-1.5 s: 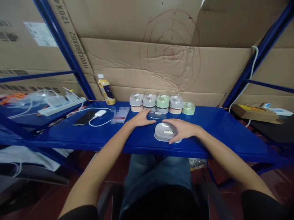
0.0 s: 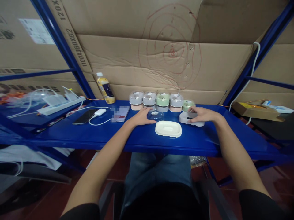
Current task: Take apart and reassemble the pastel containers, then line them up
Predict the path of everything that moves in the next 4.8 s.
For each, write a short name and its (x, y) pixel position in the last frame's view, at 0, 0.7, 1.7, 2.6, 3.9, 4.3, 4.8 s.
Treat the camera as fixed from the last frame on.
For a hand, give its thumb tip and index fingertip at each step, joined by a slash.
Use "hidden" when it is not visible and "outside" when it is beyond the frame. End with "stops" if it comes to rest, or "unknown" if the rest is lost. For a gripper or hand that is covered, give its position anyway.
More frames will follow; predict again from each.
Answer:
gray container body: (189, 119) (172, 119) (168, 131) (167, 129) (202, 109) stops
clear plastic lid: (155, 115) (153, 114) (169, 122) (167, 123) (202, 104) stops
green container body: (189, 106) (189, 106) (189, 106) (189, 106) (189, 106) (189, 106) (178, 114)
clear plastic lid: (189, 103) (189, 103) (189, 103) (189, 103) (189, 103) (189, 103) (178, 111)
left hand: (156, 122)/(154, 110) (155, 121)/(151, 111) (166, 132)/(167, 114) (162, 137)/(166, 118) (163, 130)/(166, 119) stops
right hand: (188, 122)/(186, 113) (174, 128)/(170, 111) (181, 132)/(173, 110) (173, 137)/(164, 119) (206, 101)/(209, 105) (192, 106)/(196, 99) unknown

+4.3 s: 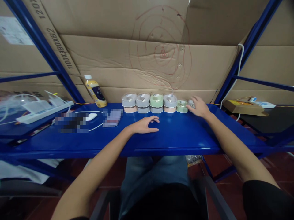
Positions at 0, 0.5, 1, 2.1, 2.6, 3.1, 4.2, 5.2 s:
green container body: (182, 108) (172, 115) (158, 126) (150, 114) (161, 124) (161, 126) (182, 108) (185, 106)
clear plastic lid: (182, 103) (172, 112) (158, 123) (175, 116) (174, 110) (162, 122) (182, 105) hidden
left hand: (159, 131)/(161, 120) (159, 131)/(161, 120) (158, 136)/(162, 117) (146, 118)/(145, 118) (157, 128)/(159, 120) (160, 134)/(159, 112) (157, 124)/(156, 118) (157, 122)/(155, 114)

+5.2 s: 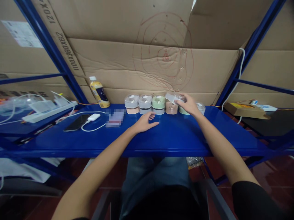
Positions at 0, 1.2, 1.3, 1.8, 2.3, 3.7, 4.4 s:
gray container body: (175, 99) (162, 124) (162, 123) (154, 115) (162, 124) (162, 126) (194, 94)
clear plastic lid: (175, 96) (179, 107) (179, 107) (175, 114) (179, 110) (163, 123) (195, 90)
left hand: (159, 123)/(156, 115) (160, 129)/(161, 125) (160, 126)/(161, 124) (151, 117)/(149, 119) (159, 129)/(158, 126) (161, 135)/(161, 112) (156, 120)/(153, 106)
right hand: (175, 102)/(177, 95) (176, 110)/(175, 105) (175, 111)/(175, 106) (174, 120)/(174, 114) (174, 110)/(175, 112) (161, 134)/(157, 116) (189, 99)/(201, 88)

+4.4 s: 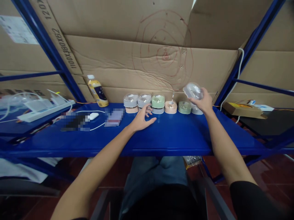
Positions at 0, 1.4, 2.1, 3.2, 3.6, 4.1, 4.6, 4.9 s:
gray container body: (193, 94) (199, 104) stops
clear plastic lid: (194, 89) (199, 100) stops
peach container body: (171, 108) (179, 124) (162, 124) stops
clear plastic lid: (171, 105) (176, 118) (174, 109) (175, 110) (164, 117) (161, 122) stops
left hand: (155, 119)/(152, 105) (156, 121)/(154, 109) (158, 132)/(163, 120) (159, 134)/(163, 116) (160, 136)/(159, 110) (161, 137)/(160, 111) (160, 136)/(161, 114) (160, 135)/(162, 115)
right hand: (188, 99)/(200, 88) (165, 118)/(174, 110) (170, 117)/(171, 108) (171, 116)/(174, 109) (162, 130)/(162, 116) (160, 135)/(160, 116) (159, 135)/(158, 117) (163, 136)/(157, 115)

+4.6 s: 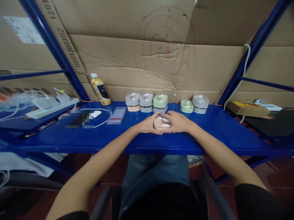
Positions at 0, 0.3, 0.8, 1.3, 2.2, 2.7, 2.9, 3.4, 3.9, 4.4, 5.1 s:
peach container body: (162, 125) (163, 124) (184, 96) (183, 99) (187, 101) stops
clear plastic lid: (163, 121) (163, 120) (185, 93) (183, 96) (187, 97) stops
green container body: (160, 102) (160, 102) (160, 102) (160, 102) (165, 101) (162, 122) (165, 123) (163, 121) (152, 112) (154, 113) (164, 122)
clear plastic lid: (160, 98) (160, 98) (160, 98) (160, 98) (166, 96) (163, 117) (165, 119) (176, 107) (174, 111) (175, 110) (164, 118)
left hand: (162, 135)/(162, 112) (161, 133)/(164, 114) (157, 117)/(155, 106) (158, 119)/(157, 109) (156, 113)/(153, 104) (159, 128)/(159, 110) (163, 133)/(162, 111) (162, 128)/(164, 117) (152, 116)/(150, 114) (153, 118)/(153, 113) (164, 131)/(159, 107)
right hand: (161, 134)/(160, 115) (165, 135)/(159, 113) (181, 99)/(190, 92) (178, 98)/(188, 94) (168, 110)/(167, 96) (174, 131)/(161, 113) (173, 132)/(161, 114) (174, 111)/(173, 105) (174, 115)/(174, 110) (174, 114)/(176, 110) (164, 129)/(159, 113)

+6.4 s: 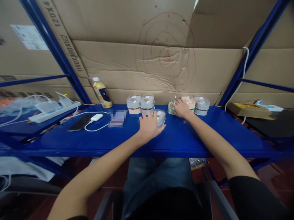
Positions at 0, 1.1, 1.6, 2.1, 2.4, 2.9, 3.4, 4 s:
gray container body: (160, 119) (164, 124) (154, 115) (164, 123) (164, 125) (163, 125) (163, 126) (172, 102)
clear plastic lid: (159, 114) (178, 107) (180, 110) (181, 113) (166, 117) (163, 120) (163, 121) (172, 98)
left hand: (166, 125)/(157, 114) (160, 130)/(162, 125) (152, 119)/(150, 118) (159, 131)/(160, 124) (161, 131)/(157, 110) (162, 131)/(157, 109) (161, 133)/(159, 113) (156, 121)/(155, 112)

